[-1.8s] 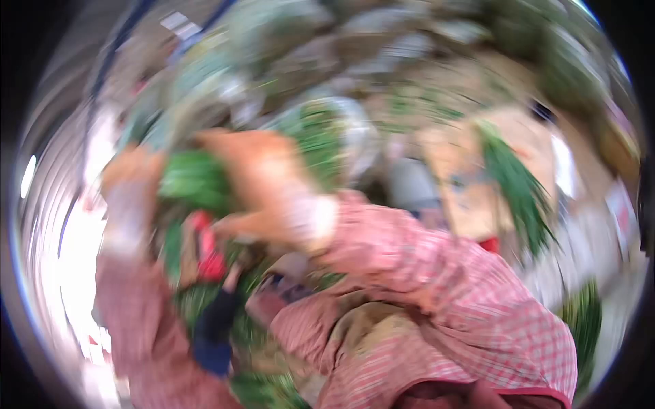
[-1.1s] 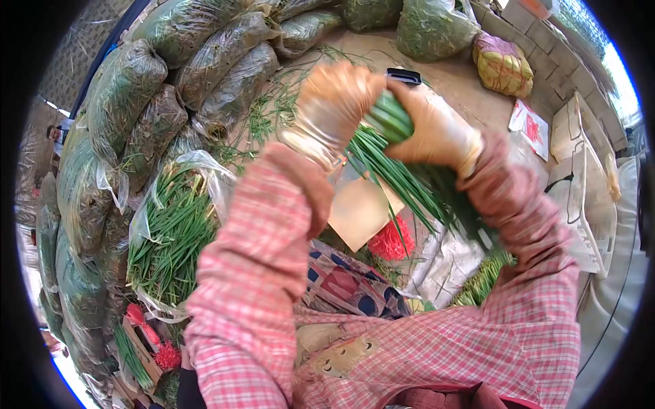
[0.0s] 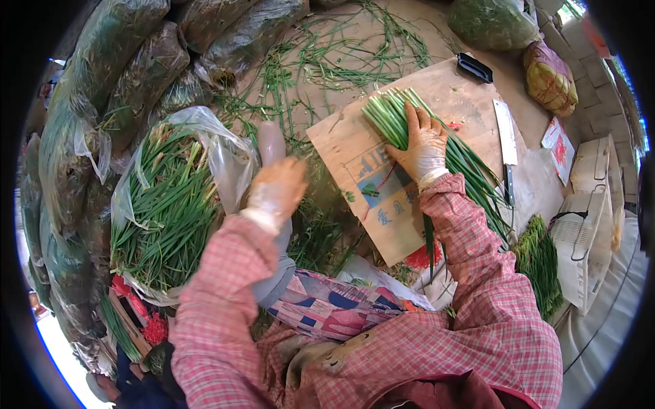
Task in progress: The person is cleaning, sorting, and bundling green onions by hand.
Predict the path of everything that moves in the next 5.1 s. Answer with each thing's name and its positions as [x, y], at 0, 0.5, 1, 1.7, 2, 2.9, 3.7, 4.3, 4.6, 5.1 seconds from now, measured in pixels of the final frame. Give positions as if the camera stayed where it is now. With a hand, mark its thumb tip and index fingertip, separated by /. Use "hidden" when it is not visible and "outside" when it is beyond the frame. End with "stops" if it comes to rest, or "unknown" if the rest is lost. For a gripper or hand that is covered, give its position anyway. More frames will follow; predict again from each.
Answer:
bunch of green onions: [440, 153] [419, 168] [423, 195] stops
bunch of green onions: hidden hidden hidden [145, 263] [145, 263] [178, 271] [171, 323] [189, 360] [174, 341] [173, 361]
left hand: [298, 189]/[299, 170] [319, 322]/[325, 287] [195, 298]/[199, 283] [130, 279]/[132, 274] [131, 280]/[133, 274] [161, 305]/[160, 296] [163, 348]/[159, 345] [284, 399]/[278, 396] [303, 387]/[305, 385] [168, 404]/[148, 365]
right hand: [392, 148]/[410, 103] [389, 160]/[410, 106] [176, 202]/[155, 186] [131, 262]/[112, 247] [124, 251]/[113, 247] [122, 283]/[121, 279] [179, 347]/[156, 342] [203, 386]/[201, 389] [230, 392]/[212, 379] [238, 393]/[205, 371]

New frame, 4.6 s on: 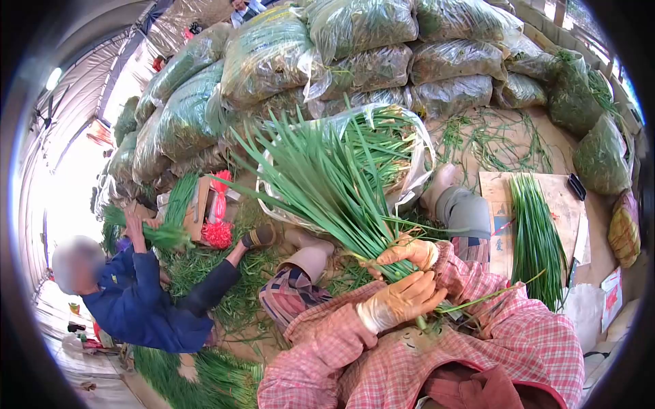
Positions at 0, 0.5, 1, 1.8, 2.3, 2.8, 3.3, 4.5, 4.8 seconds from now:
bunch of green onions: [343, 210] [309, 226] [319, 233] [347, 239] [353, 233] [326, 275] [311, 285] [290, 293] [292, 302]
left hand: [422, 304]/[437, 293] [283, 239]/[291, 206] [281, 203]/[281, 186] [304, 202]/[336, 216] [345, 209]/[343, 201] [278, 285]/[292, 298] [223, 303]/[251, 322] [190, 306]/[204, 319] [205, 339]/[221, 347]
right hand: [382, 261]/[360, 250] [371, 275]/[344, 248] [372, 266]/[344, 249] [410, 240]/[395, 200] [418, 208]/[413, 180] [349, 282]/[342, 255] [364, 290]/[365, 284] [354, 234]/[340, 251] [365, 239]/[365, 241]

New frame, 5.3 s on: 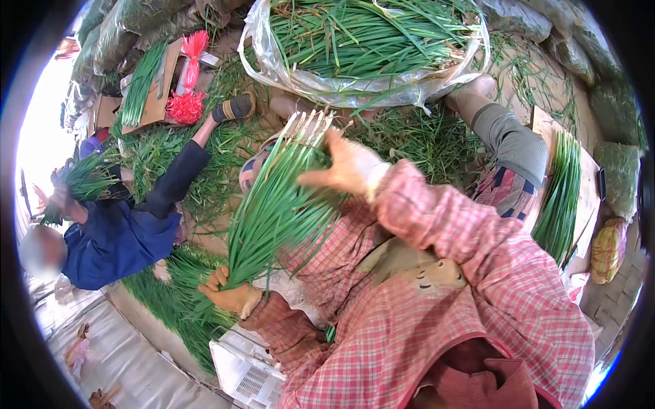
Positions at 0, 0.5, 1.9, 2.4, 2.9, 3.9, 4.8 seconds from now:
bunch of green onions: [274, 204] [285, 208] [289, 220] [286, 217] [289, 214] [275, 242] [291, 235]
left hand: [197, 285]/[214, 287] [197, 285]/[215, 290] [213, 289]/[221, 274] [229, 288]/[238, 279] [226, 291]/[238, 274] [192, 301]/[215, 302] [203, 297]/[226, 303]
right hand: [304, 180]/[330, 132] [349, 123]/[346, 129] [479, 41]/[465, 30] [321, 156]/[337, 123] [300, 228]/[308, 219] [283, 171]/[286, 169] [346, 167]/[338, 134]

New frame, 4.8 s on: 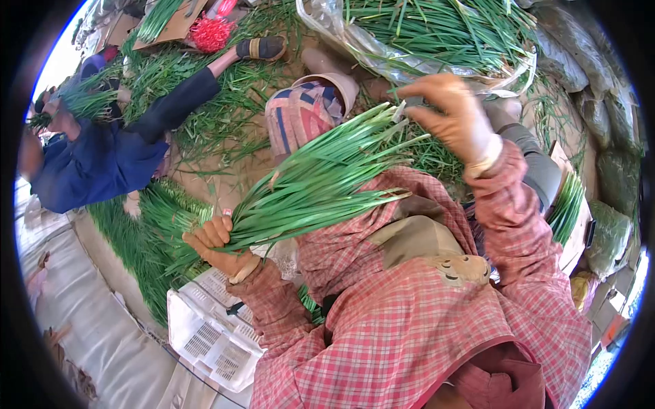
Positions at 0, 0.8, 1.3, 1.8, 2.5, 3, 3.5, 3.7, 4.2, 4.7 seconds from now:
bunch of green onions: [307, 184] [322, 164] [302, 167] [284, 185] [304, 176] [279, 191] [291, 179] [301, 178] [286, 189] [282, 193]
left hand: [182, 236]/[209, 249] [186, 212]/[211, 225] [192, 234]/[213, 244] [175, 254]/[203, 259] [187, 232]/[209, 246] [179, 231]/[201, 244] [184, 230]/[204, 243] [188, 228]/[207, 242] [183, 232]/[206, 246] [182, 235]/[205, 246]
right hand: [408, 122]/[410, 88] [452, 19]/[440, 27] [412, 130]/[422, 108] [320, 188]/[324, 179] [494, 105]/[493, 104] [319, 141]/[311, 133] [387, 91]/[388, 96] [498, 79]/[496, 80] [338, 162]/[345, 156] [350, 187]/[348, 176]

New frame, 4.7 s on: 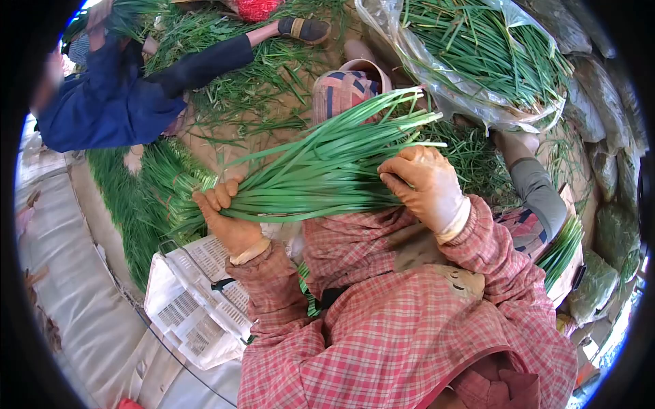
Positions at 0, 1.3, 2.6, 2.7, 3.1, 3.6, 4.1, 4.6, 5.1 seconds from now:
bunch of green onions: [317, 172] [310, 174] [334, 161] [338, 163] [335, 164] [338, 167] [342, 174] [335, 177] [336, 165]
left hand: [193, 195]/[216, 211] [241, 205]/[241, 212] [251, 212]/[260, 228] [253, 212]/[263, 228] [254, 202]/[263, 216] [252, 201]/[264, 220] [241, 200]/[257, 219] [253, 211]/[266, 229] [239, 206]/[255, 224]
right hand: [387, 180]/[389, 169] [423, 175]/[406, 162] [391, 196]/[393, 174] [405, 196]/[404, 186] [466, 171]/[466, 161] [427, 133]/[438, 132] [495, 148]/[483, 152] [450, 186]/[452, 175] [488, 169]/[482, 176]

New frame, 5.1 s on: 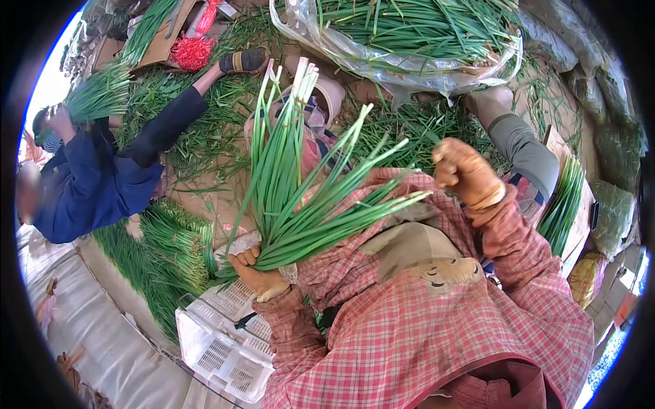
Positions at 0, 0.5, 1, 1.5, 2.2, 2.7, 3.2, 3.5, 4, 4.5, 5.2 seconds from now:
bunch of green onions: [302, 189] [302, 191] [312, 194] [305, 191] [315, 190] [314, 192] [321, 192] [313, 191] [316, 192] [304, 198] [561, 85]
left hand: [226, 254]/[244, 266] [225, 246]/[243, 261] [219, 251]/[241, 265] [210, 257]/[234, 272] [221, 254]/[237, 266] [223, 252]/[240, 266] [233, 244]/[246, 258] [233, 242]/[247, 258] [228, 247]/[241, 262] [206, 256]/[222, 250] unknown
right hand: [446, 149]/[441, 159] [323, 125]/[323, 115] [487, 209]/[469, 212] [300, 104]/[327, 73] [475, 45]/[467, 46] [351, 131]/[348, 134] [443, 85]/[444, 65] [320, 121]/[323, 115] [455, 56]/[453, 70] [379, 120]/[377, 120] [483, 74]/[340, 103]

